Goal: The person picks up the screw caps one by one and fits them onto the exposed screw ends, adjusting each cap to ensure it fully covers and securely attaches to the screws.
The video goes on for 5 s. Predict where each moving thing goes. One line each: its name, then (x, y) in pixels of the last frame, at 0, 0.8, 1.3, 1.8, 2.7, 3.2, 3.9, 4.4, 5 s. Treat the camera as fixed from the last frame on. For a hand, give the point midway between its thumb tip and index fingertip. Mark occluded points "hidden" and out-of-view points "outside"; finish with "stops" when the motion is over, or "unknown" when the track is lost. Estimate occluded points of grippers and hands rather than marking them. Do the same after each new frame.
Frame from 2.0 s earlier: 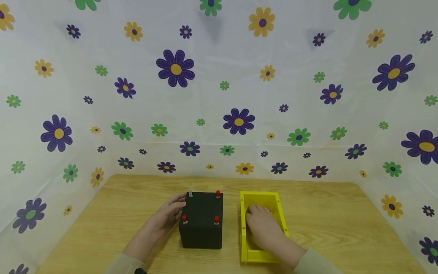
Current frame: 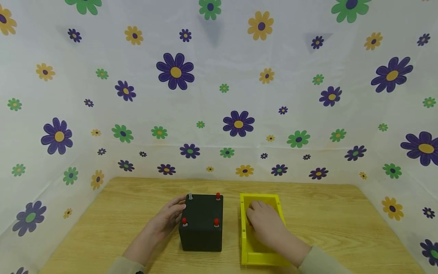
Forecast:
small red screw cap: hidden hidden hidden (250, 216) (248, 212) (246, 209) (244, 208) (242, 206) (238, 204)
right hand: (242, 216) (241, 211) (243, 209) (243, 206) (241, 204) (241, 202) (239, 201) (237, 201) (232, 199)

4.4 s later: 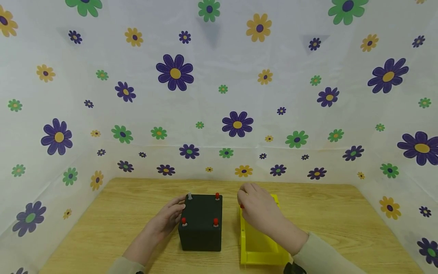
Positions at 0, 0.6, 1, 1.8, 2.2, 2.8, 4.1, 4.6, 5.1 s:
small red screw cap: (242, 206) (237, 204) (235, 204) (231, 201) (227, 199) (222, 197) (208, 199) (204, 198) (201, 198)
right hand: (236, 201) (232, 199) (229, 198) (224, 196) (222, 195) (218, 193) (203, 193) (199, 192) (196, 192)

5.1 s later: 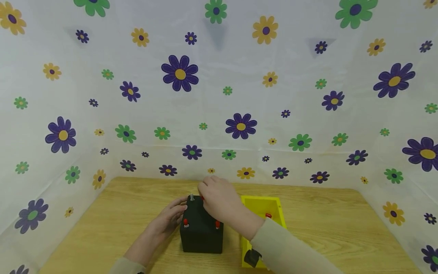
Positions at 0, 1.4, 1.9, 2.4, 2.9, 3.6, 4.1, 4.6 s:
small red screw cap: (203, 198) hidden hidden hidden hidden hidden hidden (191, 196)
right hand: (198, 191) (193, 189) (193, 188) (190, 189) stops

